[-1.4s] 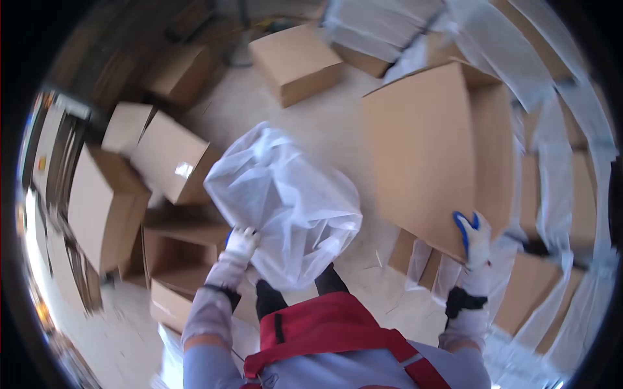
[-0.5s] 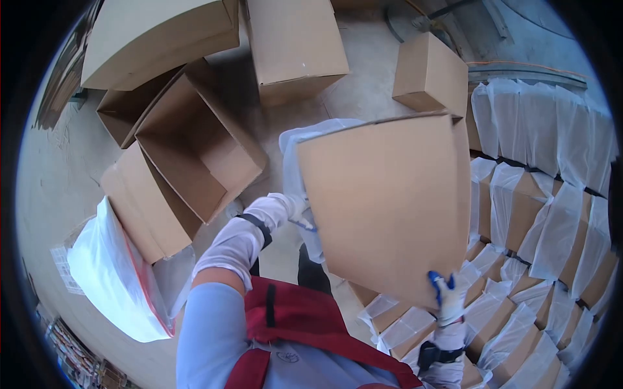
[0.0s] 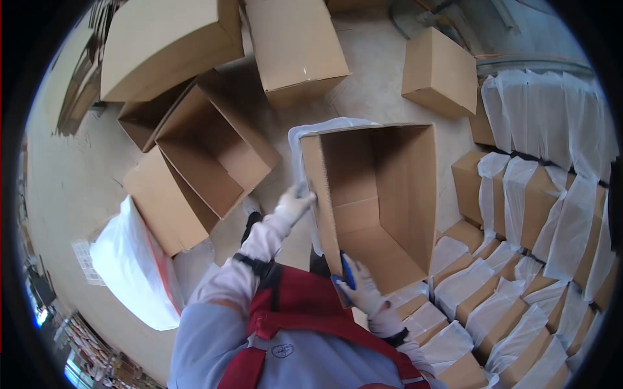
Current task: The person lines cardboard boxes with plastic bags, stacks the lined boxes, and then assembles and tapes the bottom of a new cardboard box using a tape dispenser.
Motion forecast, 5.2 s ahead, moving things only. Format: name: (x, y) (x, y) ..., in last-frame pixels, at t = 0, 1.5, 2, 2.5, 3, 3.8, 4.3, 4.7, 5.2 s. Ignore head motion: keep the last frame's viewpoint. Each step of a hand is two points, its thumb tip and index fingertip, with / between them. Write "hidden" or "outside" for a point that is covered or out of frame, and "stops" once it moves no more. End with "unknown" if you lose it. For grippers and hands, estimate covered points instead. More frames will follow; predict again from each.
open brown cardboard box: (372, 206) (394, 226) stops
translucent white plastic bag: hidden (139, 280) (139, 284) (343, 279) (331, 200) (370, 204) (373, 191) (340, 178) (348, 157)
left hand: (313, 197)/(306, 186) (150, 307)/(135, 301) (137, 307)/(138, 301) (407, 369)/(422, 359) (334, 257)/(333, 247) (347, 237)/(351, 234) (234, 166)/(238, 162) (282, 199)/(280, 198) (369, 237)/(376, 218)
right hand: (346, 274)/(361, 253) (372, 287)/(383, 272) (296, 311)/(298, 291) (401, 306)/(414, 276) (344, 254)/(346, 234) (428, 215)/(416, 207) (492, 130)/(493, 125) (419, 188)/(416, 191) (443, 245)/(435, 229)

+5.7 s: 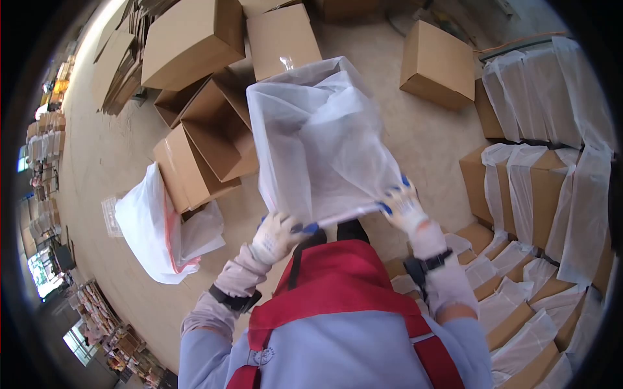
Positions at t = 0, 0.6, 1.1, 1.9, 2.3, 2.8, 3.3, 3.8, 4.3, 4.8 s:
open brown cardboard box: (438, 66) (438, 66) (438, 66) (438, 79) (423, 76) (517, 143) (495, 112) (356, 136) (325, 133) (331, 135)
left hand: (300, 241)/(315, 236) (258, 189)/(252, 178) (281, 160)/(271, 165) (275, 161)/(265, 170) (271, 171)/(265, 173) (281, 163)/(272, 158) (251, 155)/(261, 136) (257, 158)/(273, 137) (268, 143)/(269, 138) (250, 52)/(249, 25)
right hand: (382, 217)/(375, 205) (422, 206)/(419, 202) (440, 81)/(447, 79) (462, 107)/(467, 113) (444, 90)/(444, 89) (524, 245)/(525, 227) (551, 270)/(561, 236) (389, 162)/(409, 148) (255, 188)/(280, 195) (406, 186)/(446, 152)

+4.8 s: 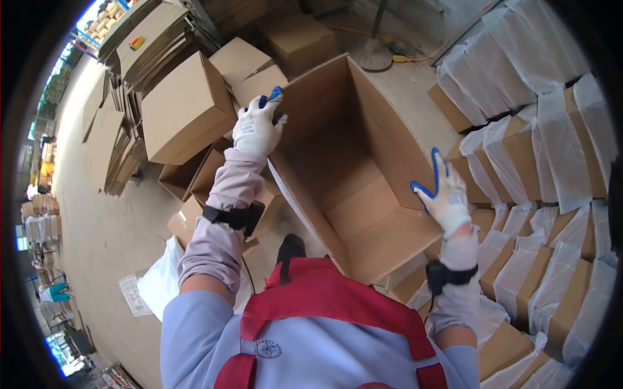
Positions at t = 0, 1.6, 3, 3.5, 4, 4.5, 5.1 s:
translucent white plastic bag: hidden (168, 310) (336, 174) (350, 194) (371, 168) (342, 120) (340, 133)
left hand: (288, 116)/(280, 94) (193, 317)/(184, 309) (296, 206)/(312, 191) (352, 189)/(357, 183) (266, 197)/(268, 178) (188, 113)/(194, 114) (266, 188)/(250, 168)
right hand: (418, 183)/(434, 152) (408, 278)/(417, 274) (347, 194)/(338, 172) (376, 193)/(370, 186) (468, 149)/(463, 138) (448, 48)/(443, 49) (445, 180)/(441, 180)

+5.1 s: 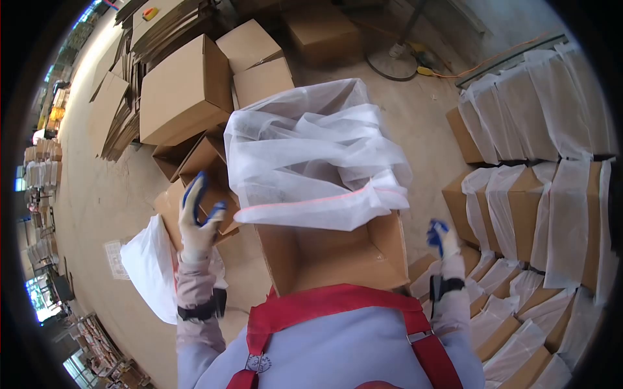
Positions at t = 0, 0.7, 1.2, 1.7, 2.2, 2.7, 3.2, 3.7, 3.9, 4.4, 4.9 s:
open brown cardboard box: (207, 170) (207, 170) (207, 170) (201, 183) (185, 206) (134, 222) (287, 176) (389, 250) (300, 210) (244, 255) (326, 204)
translucent white plastic bag: (316, 160) (317, 211) (249, 207) stops
left hand: (225, 212)/(213, 188) (301, 330)/(313, 330) (245, 302)/(250, 293) (224, 213)/(219, 217) (209, 238)/(209, 234) (119, 298)/(113, 289) (121, 250)/(123, 225) (230, 248)/(244, 227) (234, 241)/(246, 225) (76, 220)/(72, 186) (208, 46)/(209, 6)
right hand: (433, 223)/(429, 220) (397, 289)/(393, 279) (373, 299)/(371, 292) (289, 319)/(291, 313) (195, 240)/(201, 226) (108, 271)/(112, 262) unknown

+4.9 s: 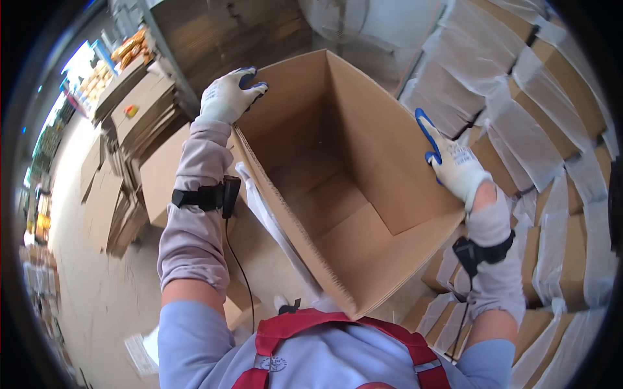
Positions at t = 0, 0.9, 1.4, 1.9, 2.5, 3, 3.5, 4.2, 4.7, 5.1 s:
translucent white plastic bag: hidden hidden hidden hidden (165, 345) (170, 321) (172, 328) (303, 98) (314, 155) (318, 157)
left hand: (267, 87)/(255, 71) (220, 320)/(226, 323) (219, 315)/(221, 317) (182, 328)/(177, 325) (157, 351)/(157, 346) (163, 337)/(163, 333) (174, 341)/(170, 331) unknown
right hand: (432, 156)/(421, 117) (150, 302)/(148, 282) (176, 283)/(178, 269) (179, 294)/(181, 284) (185, 325)/(187, 320) (156, 306)/(161, 307) (169, 339)/(157, 313) (389, 95)/outside (403, 139)/(367, 108) (392, 67)/(359, 78)

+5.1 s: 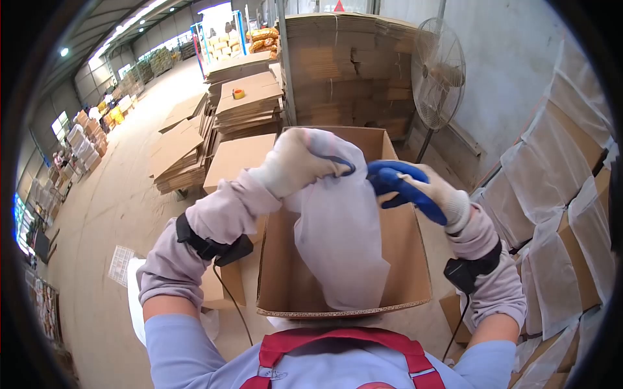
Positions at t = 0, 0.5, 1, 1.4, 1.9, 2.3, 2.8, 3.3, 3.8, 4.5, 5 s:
open brown cardboard box: (341, 229) (341, 229) (341, 229) (341, 229) (341, 229) (341, 229) (341, 229) (344, 235) (406, 235) (495, 178) (503, 162)
translucent white plastic bag: (339, 219) (344, 194) (334, 187) (329, 179) (348, 218) (329, 277) (324, 249) (348, 236) (415, 235) (500, 171) (505, 155)
left hand: (346, 171)/(349, 161) (215, 147)/(232, 146) (258, 173)/(255, 177) (240, 193)/(239, 173) (261, 224)/(269, 214) (265, 277)/(272, 261) (237, 332)/(250, 327) (281, 227)/(301, 208) (377, 269)/(402, 237) (487, 185)/(489, 178) (505, 179)/(506, 175)
right hand: (392, 172)/(372, 172) (466, 168)/(460, 156) (402, 187)/(406, 187) (374, 206)/(352, 178) (458, 316)/(446, 303) outside (362, 358)/(360, 346) (390, 306)/(404, 295) (455, 268)/(453, 262) unknown

